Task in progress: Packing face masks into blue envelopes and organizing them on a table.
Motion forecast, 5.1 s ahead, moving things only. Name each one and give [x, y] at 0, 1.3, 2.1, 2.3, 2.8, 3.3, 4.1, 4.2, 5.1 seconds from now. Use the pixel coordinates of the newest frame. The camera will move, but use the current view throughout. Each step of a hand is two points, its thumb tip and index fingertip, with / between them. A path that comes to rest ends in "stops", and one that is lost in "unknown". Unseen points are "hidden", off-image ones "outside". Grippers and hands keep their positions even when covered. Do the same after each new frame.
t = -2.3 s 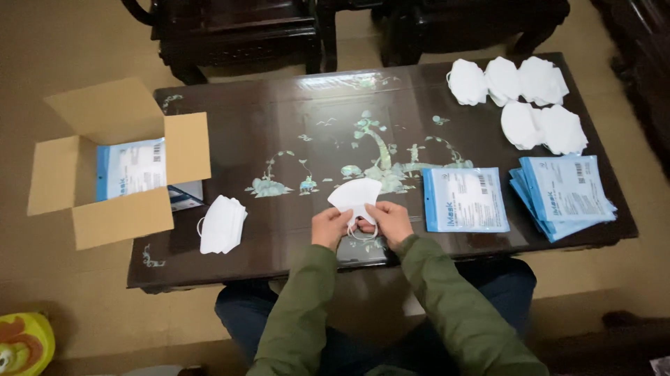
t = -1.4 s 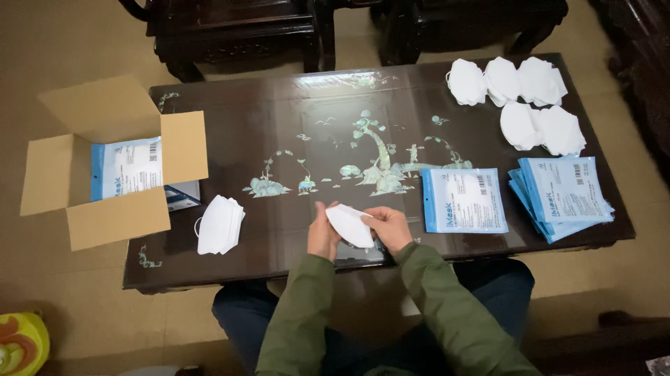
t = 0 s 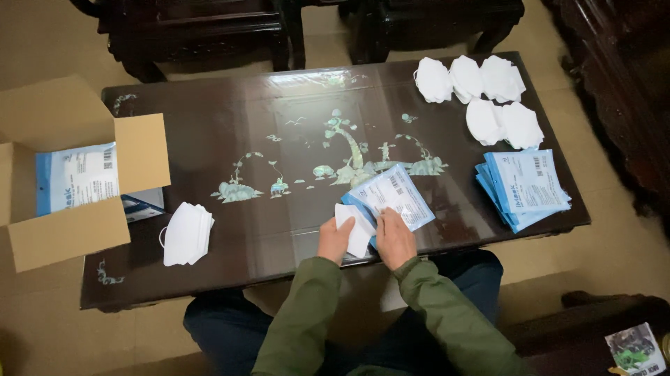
blue mask envelope: [392, 202] [360, 219] [371, 221] [413, 206] [438, 200] stops
white face mask: [187, 234] [187, 234] [187, 234] [187, 234] [187, 234] [187, 234] [189, 232] [212, 229] [325, 202]
left hand: [356, 219]/[354, 223] [346, 215]/[344, 217] [343, 227]/[342, 210] [309, 222]/[296, 205] [307, 223]/[294, 208] [200, 235]/[167, 238] [185, 237]/[175, 239] [203, 237]/[198, 236] [317, 218]/[316, 216]
right hand: [377, 219]/[380, 216] [371, 221]/[376, 217] [360, 224]/[365, 205] [406, 207]/[408, 189] [343, 220]/[348, 196] [334, 224]/[341, 204] [333, 225]/[341, 205] [333, 226]/[340, 204] [333, 218]/[331, 215]

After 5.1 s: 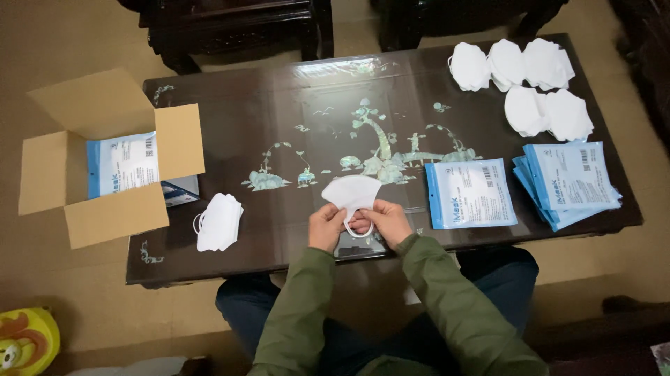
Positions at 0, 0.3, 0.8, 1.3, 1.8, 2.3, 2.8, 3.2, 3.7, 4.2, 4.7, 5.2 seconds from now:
blue mask envelope: [470, 193] [470, 193] [470, 193] [470, 197] [425, 200] [419, 206] [388, 214] [387, 219] [379, 214] [430, 199] [471, 196] [471, 196]
white face mask: [352, 194] [354, 222] [346, 217] [353, 222] [386, 221] [387, 215] hidden hidden hidden hidden hidden hidden
left hand: [344, 210]/[343, 209] [343, 222]/[347, 214] [346, 214]/[346, 212] [351, 212]/[350, 216] [385, 214]/[384, 214] [392, 212]/[389, 215] [376, 215]/[376, 214] [371, 218]/[364, 222] [368, 214]/[347, 208] [337, 218]/[319, 202] [340, 215]/[323, 203] [226, 228]/[204, 230]
right hand: [360, 211]/[358, 208] [379, 197]/[363, 200] [356, 218]/[362, 211] [434, 206]/[456, 194] [407, 216]/[411, 218] [402, 220]/[406, 221] [396, 230]/[404, 219] [400, 219]/[404, 211] [394, 211]/[413, 188] [423, 205]/[433, 185] [396, 212]/[402, 193] [359, 223]/[365, 204]

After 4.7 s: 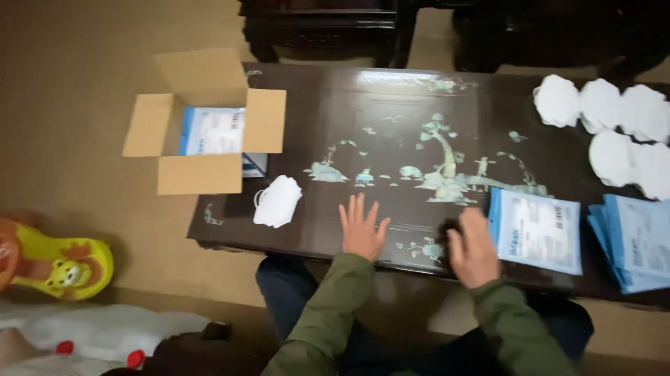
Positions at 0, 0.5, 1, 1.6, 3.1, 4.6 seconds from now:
blue mask envelope: [535, 230] [535, 230] [535, 230] [535, 230] [535, 230] [468, 224]
white face mask: [277, 202] [277, 202] [283, 199] [393, 222] [402, 222] [427, 234]
left hand: [390, 220]/[376, 204] [280, 206]/[260, 203] [284, 207]/[264, 203] [382, 218]/[376, 212] [396, 216]/[398, 216] [425, 236]/[417, 235]
right hand: [449, 229]/[460, 212] [407, 232]/[417, 214] [407, 233]/[417, 215] [402, 234]/[400, 223] [482, 211]/[492, 206] [443, 237]/[446, 240]

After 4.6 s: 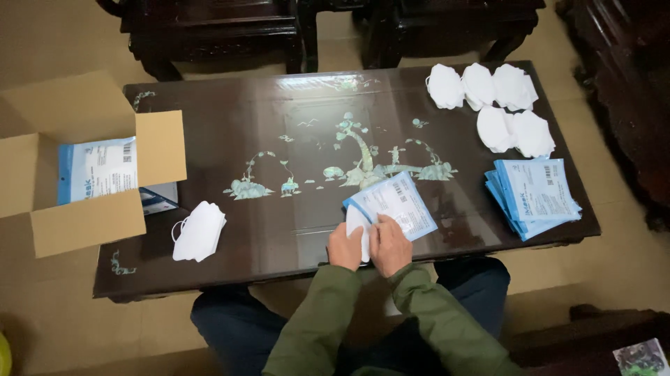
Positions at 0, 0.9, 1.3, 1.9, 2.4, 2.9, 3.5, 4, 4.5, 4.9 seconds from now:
blue mask envelope: [392, 210] [364, 222] [358, 224] [387, 214] [447, 202] stops
white face mask: [199, 232] [199, 232] [199, 232] [199, 232] [199, 232] [199, 232] [206, 224] [250, 225] [340, 203] [340, 209]
left hand: [360, 229]/[354, 230] [356, 219]/[347, 222] [344, 220]/[339, 225] [317, 219]/[303, 205] [296, 222]/[285, 212] [223, 224]/[217, 219] [206, 236]/[183, 237] [239, 234]/[235, 230] [332, 213]/[329, 209] [332, 220]/[330, 215]
right hand: [374, 227]/[377, 229] [382, 221]/[385, 216] [371, 225]/[379, 220] [377, 222]/[381, 204] [404, 213]/[417, 194] [343, 229]/[350, 210] [344, 227]/[350, 209] [343, 216]/[351, 195] [347, 215]/[351, 221] [348, 220]/[348, 220]

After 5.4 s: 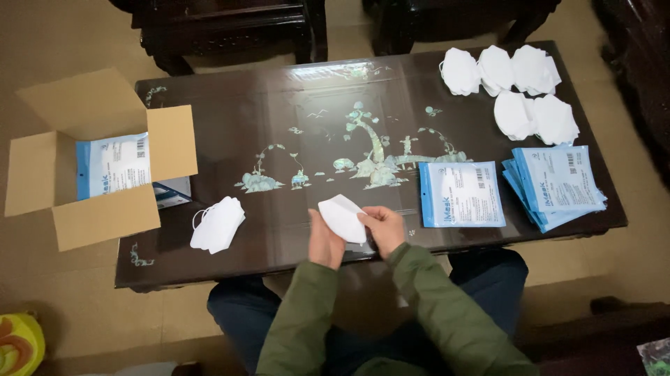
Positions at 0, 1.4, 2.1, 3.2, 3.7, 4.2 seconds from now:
blue mask envelope: [461, 194] [410, 196] [376, 214] [374, 216] [434, 198] [461, 194]
white face mask: [342, 218] [377, 222] hidden hidden hidden hidden
left hand: [310, 203]/[332, 197] [382, 218]/[380, 220] [374, 212]/[372, 214] [362, 219]/[349, 212] [319, 215]/[302, 202] [319, 215]/[307, 205]
right hand: [359, 215]/[364, 210] [396, 213]/[401, 212] [405, 212]/[424, 192] [365, 223]/[376, 204] [428, 200]/[439, 183] [380, 215]/[387, 194]

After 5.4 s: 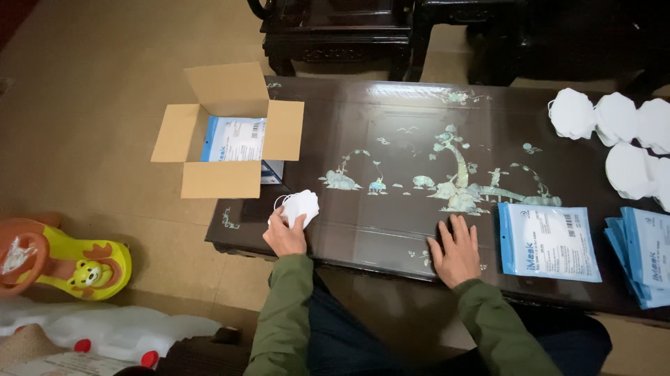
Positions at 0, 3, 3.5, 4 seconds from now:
blue mask envelope: [549, 241] [526, 241] hidden hidden
right hand: [429, 240]/[440, 223] [495, 240]/[509, 240] unknown

